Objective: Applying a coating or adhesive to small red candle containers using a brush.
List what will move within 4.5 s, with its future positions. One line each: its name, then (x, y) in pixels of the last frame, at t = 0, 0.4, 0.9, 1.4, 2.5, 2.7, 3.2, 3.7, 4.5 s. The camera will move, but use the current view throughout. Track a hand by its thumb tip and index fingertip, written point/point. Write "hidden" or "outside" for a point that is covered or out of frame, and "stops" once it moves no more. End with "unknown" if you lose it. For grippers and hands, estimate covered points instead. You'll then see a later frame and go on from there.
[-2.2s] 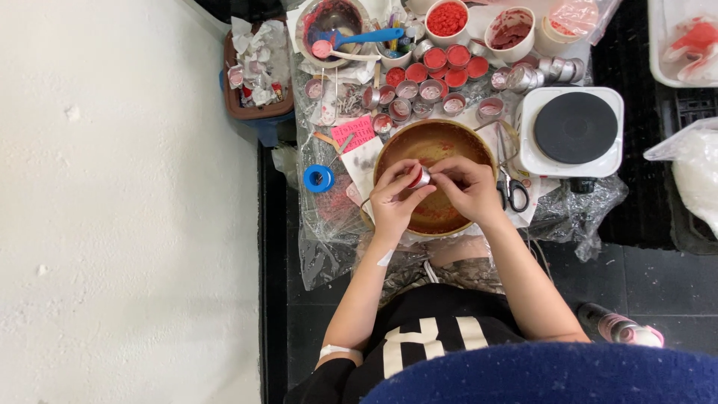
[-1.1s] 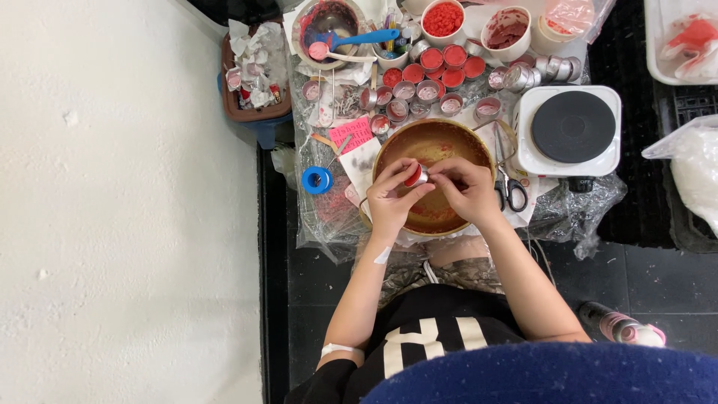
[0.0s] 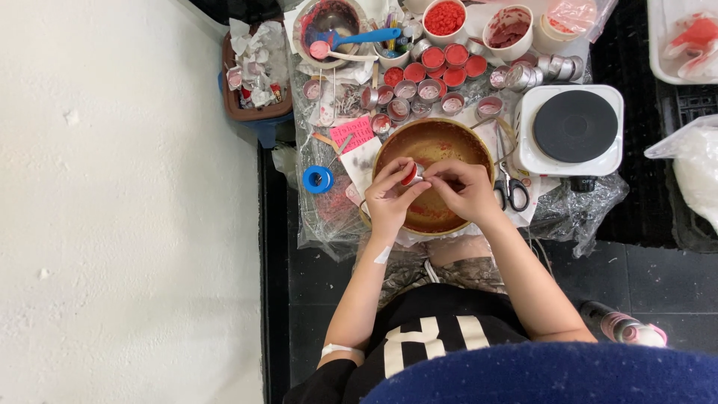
small metal tin of red wax: (413, 173) (413, 173) (413, 173) (403, 171) hidden hidden hidden (343, 187) hidden
stained white paper sheet: (360, 165) (360, 165) (360, 165) (360, 165) (360, 165) (360, 165) (360, 165) (360, 165) (375, 134)
left hand: (427, 186)/(415, 165) (424, 186)/(416, 165) (424, 187)/(415, 164) (418, 180)/(406, 154) (369, 188)/(355, 177) (367, 185)/(345, 179) (367, 181)/(348, 162) (355, 181)/(352, 169) (378, 173)/(371, 177)
right hand: (433, 179)/(431, 173) (431, 179)/(430, 172) (432, 181)/(430, 176) (431, 175)/(425, 170) (413, 187)/(415, 182) (420, 197)/(420, 196) (413, 187)/(422, 180) (379, 181)/(363, 178) (402, 176)/(412, 173)

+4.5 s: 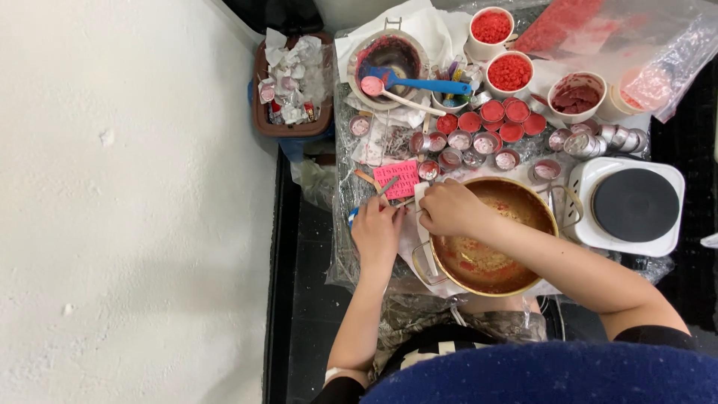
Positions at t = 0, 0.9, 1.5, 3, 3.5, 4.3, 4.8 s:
small metal tin of red wax: hidden (371, 214) (367, 216) (343, 221) (360, 222) (350, 224) (432, 225)
slim pink applicator tool: hidden hidden (385, 235) (371, 222) (389, 222) (381, 226) (465, 239)
stained white paper sheet: (422, 198) (422, 233) (419, 231) (417, 205) (418, 191) stops
left hand: (402, 211)/(395, 213) (384, 205)/(378, 206) (382, 206)/(376, 206) (359, 206)/(355, 203) (379, 208)/(377, 203) (366, 211)/(366, 205) (457, 221)/(458, 216)
right hand: (425, 216)/(435, 213) (407, 195)/(409, 191) (402, 192)/(405, 190) (438, 203)/(444, 195) (466, 225)/(482, 219) (400, 195)/(398, 190) (489, 252)/(483, 226)

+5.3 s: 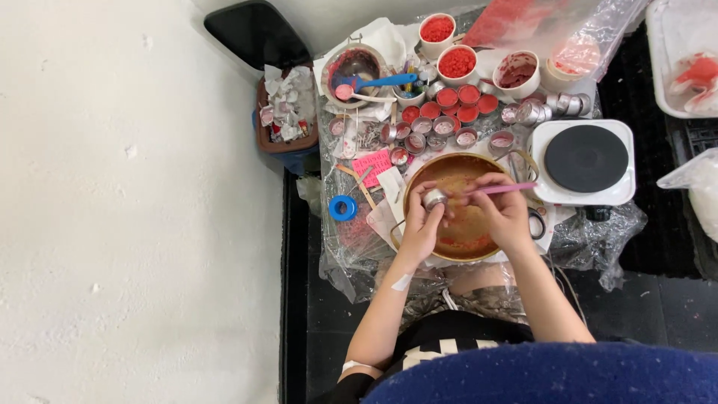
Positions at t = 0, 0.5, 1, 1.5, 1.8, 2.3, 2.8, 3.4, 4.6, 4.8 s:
slim pink applicator tool: (498, 189) (485, 196) (484, 192) (481, 200) (478, 200) (486, 199) (481, 193) (488, 196) (487, 215) (482, 219)
left hand: (440, 205)/(435, 186) (441, 205)/(442, 191) (444, 209)/(440, 192) (444, 209)/(443, 199) (447, 210)/(444, 198) (437, 206)/(437, 194) (438, 213)/(436, 201) (444, 217)/(443, 201) (435, 210)/(435, 197) (432, 211)/(433, 198)
right hand: (478, 194)/(480, 182) (465, 200)/(472, 192) (463, 198)/(470, 189) (461, 202)/(469, 198) (459, 203)/(468, 199) (459, 206)/(467, 197) (459, 203)/(464, 199) (467, 199)/(475, 200) (458, 212)/(470, 209) (454, 215)/(468, 211)

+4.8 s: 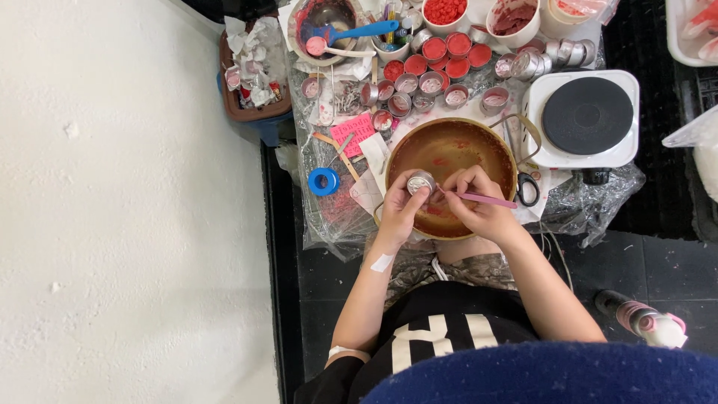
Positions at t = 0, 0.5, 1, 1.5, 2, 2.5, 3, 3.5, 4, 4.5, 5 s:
slim pink applicator tool: (479, 199) (481, 201) (482, 202) (483, 202) (485, 199) (483, 187) (485, 185) (482, 168) (492, 163) (484, 176) (481, 182)
left hand: (425, 189)/(425, 174) (428, 190)/(430, 177) (430, 192)/(431, 177) (429, 193)/(432, 180) (430, 200)/(434, 184) (424, 192)/(428, 178) (421, 190)/(426, 178) (423, 186)/(424, 173) (424, 186)/(423, 174) (424, 188)/(428, 176) (426, 194)/(433, 187)
right hand: (448, 195)/(463, 191) (449, 193)/(465, 190) (450, 193)/(466, 191) (449, 195)/(466, 192) (450, 193)/(465, 190) (455, 184)/(453, 165) (458, 183)/(460, 167) (458, 176)/(459, 170) (469, 167)/(471, 161) (457, 184)/(461, 177) (454, 189)/(459, 183)

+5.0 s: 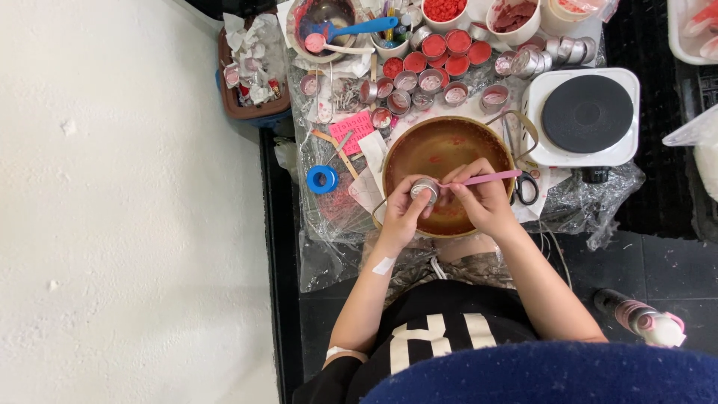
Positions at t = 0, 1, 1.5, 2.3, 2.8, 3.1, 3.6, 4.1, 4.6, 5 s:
small metal tin of red wax: (424, 191) (429, 196) (434, 200) (432, 194) (436, 198) (435, 197) (435, 198) (438, 196) (436, 191) (431, 185)
left hand: (427, 192)/(434, 184) (435, 200)/(441, 188) (438, 206)/(444, 196) (436, 202)/(437, 184) (439, 206)/(442, 187) (438, 206)/(441, 186) (439, 207)/(442, 186) (444, 206)/(445, 187) (445, 200)/(437, 180) (440, 193)/(431, 175)
right hand: (455, 186)/(460, 180) (458, 187)/(464, 182) (462, 188)/(466, 184) (466, 186)/(469, 184) (470, 186)/(471, 184) (467, 186)/(470, 182) (465, 188)/(468, 184) (462, 188)/(469, 184) (461, 185)/(470, 182) (467, 183)/(475, 180)

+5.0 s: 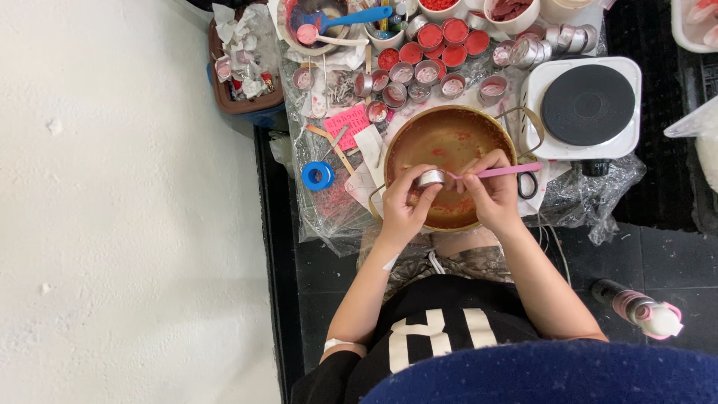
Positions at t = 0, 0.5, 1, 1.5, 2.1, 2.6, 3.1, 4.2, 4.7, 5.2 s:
small metal tin of red wax: (430, 178) (432, 179) (433, 173) (418, 166) (425, 169) stops
slim pink applicator tool: (497, 172) (480, 189) (477, 187) (478, 179) (475, 186) (473, 166) (476, 165) (480, 172) (480, 164) (478, 164)
left hand: (439, 187)/(430, 168) (437, 189)/(432, 175) (434, 190)/(437, 170) (429, 180)/(421, 166) (429, 186)/(415, 152) (422, 178)/(413, 141) (428, 182)/(418, 143) (433, 180)/(423, 151) (430, 180)/(426, 149) (431, 182)/(431, 150)
right hand: (466, 176)/(475, 172) (446, 187)/(453, 177) (438, 192)/(450, 173) (456, 171)/(449, 165) (451, 170)/(461, 167) (454, 179)/(464, 163) stops

